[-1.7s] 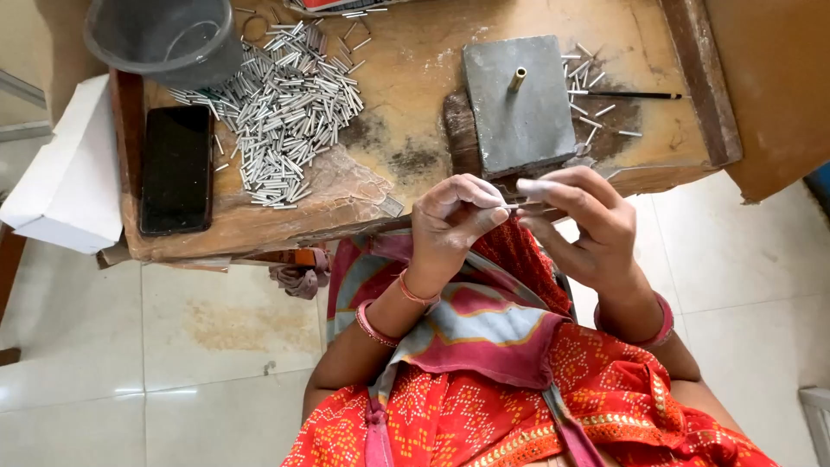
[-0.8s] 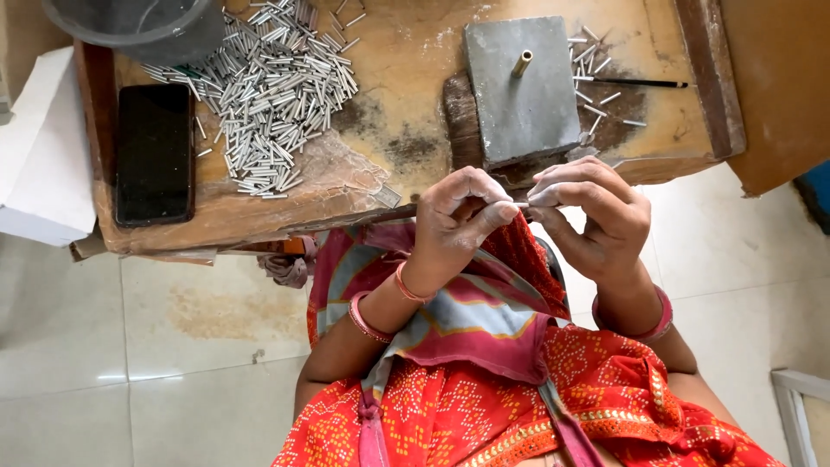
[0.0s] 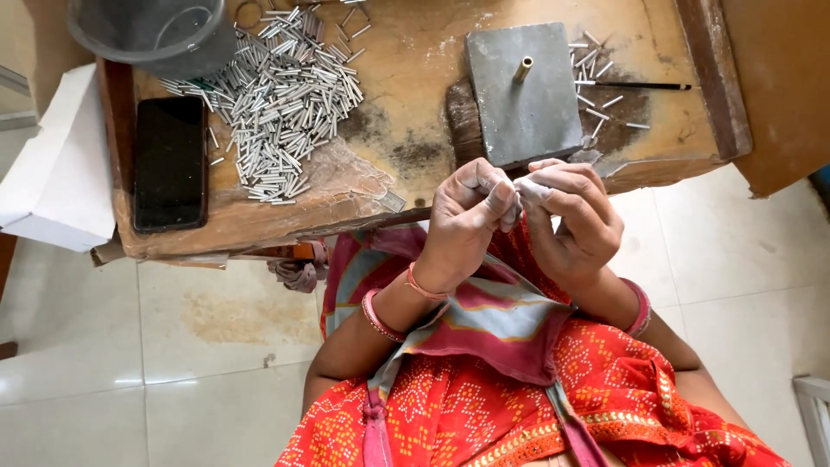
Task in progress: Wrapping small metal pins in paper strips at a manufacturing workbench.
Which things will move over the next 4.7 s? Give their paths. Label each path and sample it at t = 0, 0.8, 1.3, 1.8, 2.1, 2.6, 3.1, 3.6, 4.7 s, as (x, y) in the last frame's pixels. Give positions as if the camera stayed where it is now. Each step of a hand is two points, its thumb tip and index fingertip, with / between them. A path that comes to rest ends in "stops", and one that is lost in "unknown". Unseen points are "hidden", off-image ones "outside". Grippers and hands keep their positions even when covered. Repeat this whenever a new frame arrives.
small silver metal pin: hidden hidden hidden hidden hidden hidden hidden (512, 182) (533, 200)
thin brown wrapping strip: hidden hidden hidden (485, 128) (508, 170) (492, 187) (509, 193) (514, 182) (545, 197)
left hand: (506, 184)/(500, 197) (461, 182)/(452, 115) (460, 150)/(464, 123) (471, 143)/(473, 116) (501, 177)/(509, 170) (492, 186)/(489, 186) (320, 153)/(316, 145) (493, 183)/(503, 175) (524, 209)/(512, 200)
right hand: (520, 190)/(530, 186) (502, 147)/(504, 142) (477, 142)/(479, 132) (505, 135)/(507, 129) (518, 178)/(508, 183) (501, 197)/(507, 183) (514, 195)/(515, 191) (530, 180)/(524, 178) (557, 201)/(556, 194)

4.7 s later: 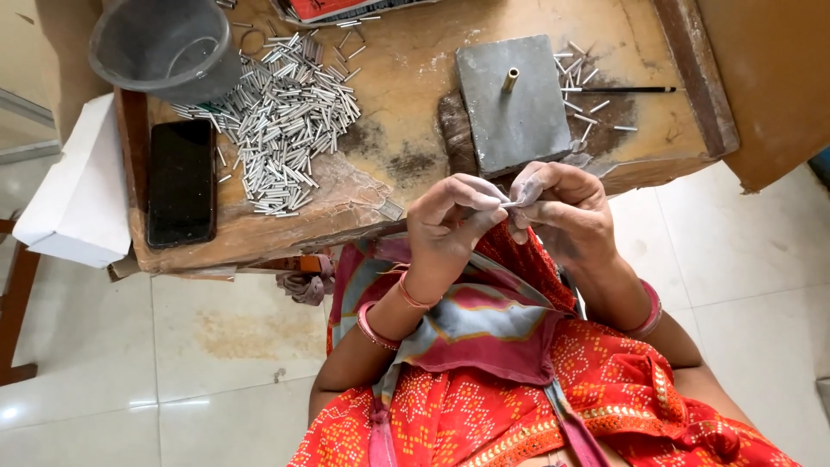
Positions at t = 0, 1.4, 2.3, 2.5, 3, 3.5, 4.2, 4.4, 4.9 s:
small silver metal pin: (510, 205) (506, 207) (506, 208) (505, 205) (531, 151) hidden hidden hidden hidden
thin brown wrapping strip: hidden hidden hidden hidden hidden hidden hidden (463, 135) (494, 173)
left hand: (501, 214)/(489, 206) (499, 203)/(494, 207) (503, 214)/(490, 215) (504, 206)/(491, 209) (496, 188)/(477, 157) (453, 169)/(439, 112) (450, 150)/(449, 132) (456, 149)/(450, 135) (487, 173)/(488, 169)
right hand: (532, 206)/(531, 199) (520, 209)/(524, 198) (509, 214)/(521, 201) (508, 206)/(520, 200) (541, 149)/(549, 151) (501, 144)/(503, 141) (463, 147)/(467, 128) (477, 135)/(478, 120) (503, 187)/(494, 171)

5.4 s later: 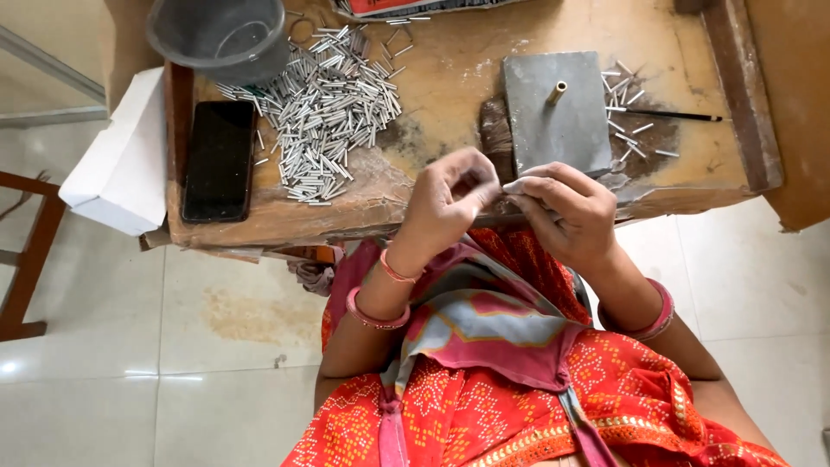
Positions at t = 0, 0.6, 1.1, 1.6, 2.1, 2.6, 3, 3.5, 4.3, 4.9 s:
thin brown wrapping strip: (506, 189) (509, 188) (510, 187) (510, 192) (507, 190) (523, 181) (514, 197) (531, 196) (529, 194) (528, 203)
left hand: (500, 187)/(495, 187) (348, 143)/(344, 132) (358, 144)/(353, 140) (394, 160)/(395, 154) (440, 181)/(449, 165) (506, 191)/(513, 178) (505, 209)/(511, 189) (513, 209)/(504, 203) stops
right hand: (518, 194)/(521, 184) (515, 191)/(520, 184) (515, 193)/(522, 186) (513, 195)/(520, 190) (510, 195)/(515, 188) (536, 180)/(526, 182) (530, 206)/(516, 190) (546, 205)/(545, 200) (533, 207)/(534, 196) (538, 204)/(538, 189)

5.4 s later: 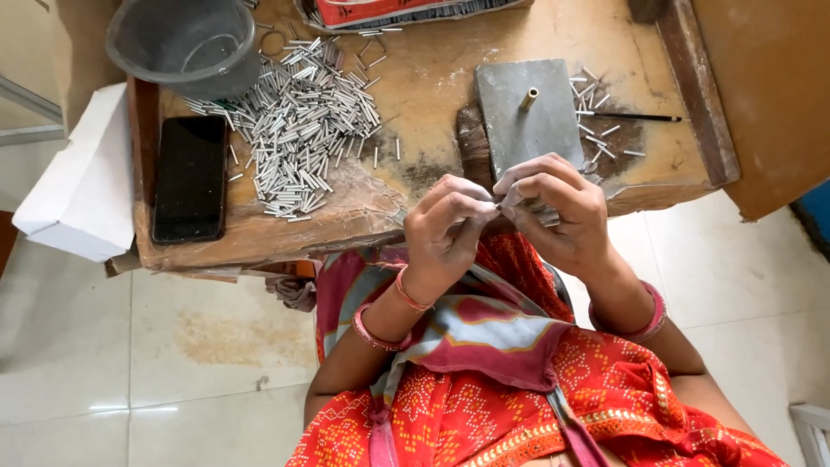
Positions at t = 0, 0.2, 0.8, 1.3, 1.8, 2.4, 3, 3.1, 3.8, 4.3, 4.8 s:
small silver metal pin: (498, 206) (474, 191) (481, 195) (470, 191) (492, 205) (503, 204) (511, 191) hidden hidden hidden hidden
thin brown wrapping strip: (503, 206) (488, 184) (488, 195) (482, 186) (498, 205) hidden hidden hidden hidden hidden hidden
left hand: (493, 206)/(488, 209) (470, 198)/(458, 192) (478, 198)/(468, 194) (462, 195)/(453, 196) (482, 197)/(477, 208) (493, 201)/(486, 213) (504, 185)/(496, 198) (500, 176)/(498, 194) (482, 178)/(464, 126) (457, 173)/(463, 132) (463, 163)/(465, 151)
right hand: (506, 206)/(516, 197) (518, 202)/(526, 194) (492, 202)/(498, 192) (488, 199)/(488, 168) (504, 205)/(510, 198) (513, 204)/(521, 195) (515, 191)/(524, 188) (518, 186)/(526, 180) (546, 146)/(548, 146) (480, 162)/(480, 153) (480, 157)/(482, 143)

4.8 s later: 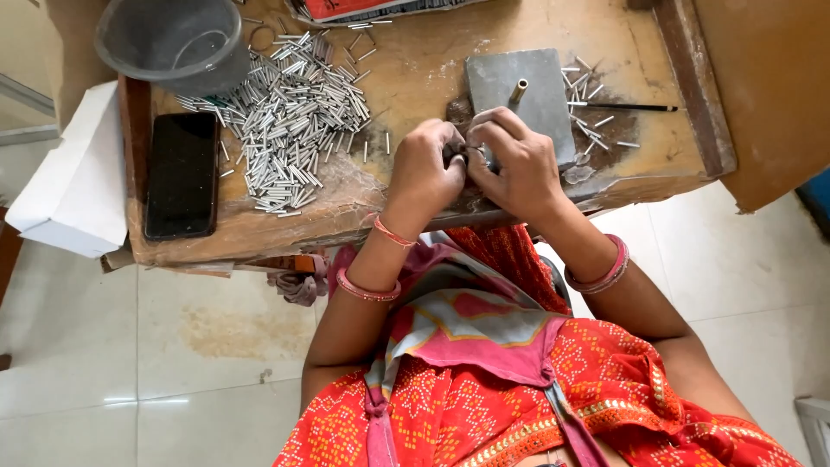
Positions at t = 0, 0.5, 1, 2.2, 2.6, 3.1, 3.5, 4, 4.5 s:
small silver metal pin: (386, 141) (386, 141) (386, 141) hidden hidden hidden hidden (508, 204) (507, 206)
thin brown wrapping strip: (462, 148) (495, 179) (488, 183) (494, 189) (496, 182) (501, 186) (495, 209) (519, 200) (515, 202)
left hand: (456, 158)/(458, 147) (487, 185)/(493, 178) (476, 182)/(476, 179) (415, 143)/(412, 140) (423, 169)/(437, 158) (483, 195)/(487, 188) (487, 210)/(494, 196) (500, 210)/(488, 206) (502, 211)/(488, 209)
right hand: (472, 152)/(473, 138) (506, 183)/(499, 179) (496, 186)/(503, 178) (501, 193)/(506, 187) (504, 184)/(507, 176) (514, 184)/(504, 185) (520, 214)/(506, 196) (534, 205)/(529, 201) (525, 210)/(521, 202)

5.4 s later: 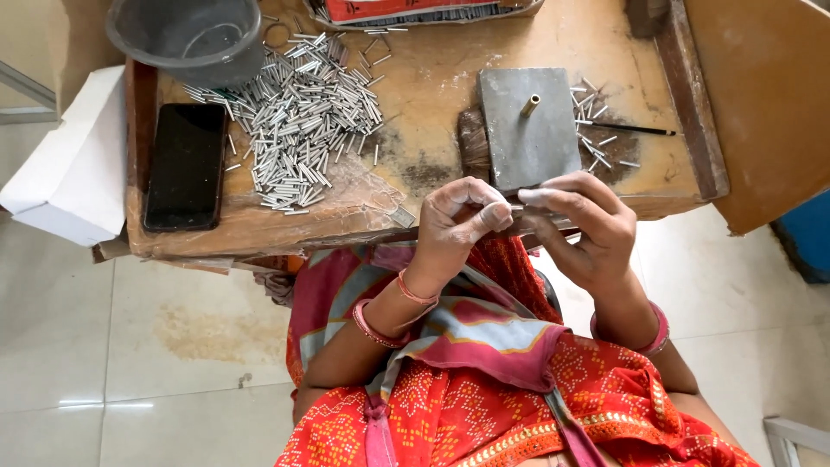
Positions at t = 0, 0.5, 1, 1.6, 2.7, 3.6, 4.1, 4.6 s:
small silver metal pin: (515, 208) (516, 213) (519, 223) (508, 192) hidden hidden hidden hidden
thin brown wrapping strip: hidden hidden hidden hidden hidden (507, 205) (507, 214) (514, 224)
left hand: (503, 208)/(501, 211) (509, 215)/(499, 211) (511, 214)/(503, 220) (492, 187)/(490, 202) (454, 187)/(465, 161) (488, 223)/(501, 187) (503, 221)/(497, 220) (412, 160)/(404, 157)
right hand: (530, 212)/(532, 194) (529, 214)/(540, 204) (520, 222)/(535, 217) (512, 200)/(521, 194) (481, 183)/(479, 170) (526, 206)/(522, 203) (510, 230)/(521, 204) (517, 228)/(524, 219)

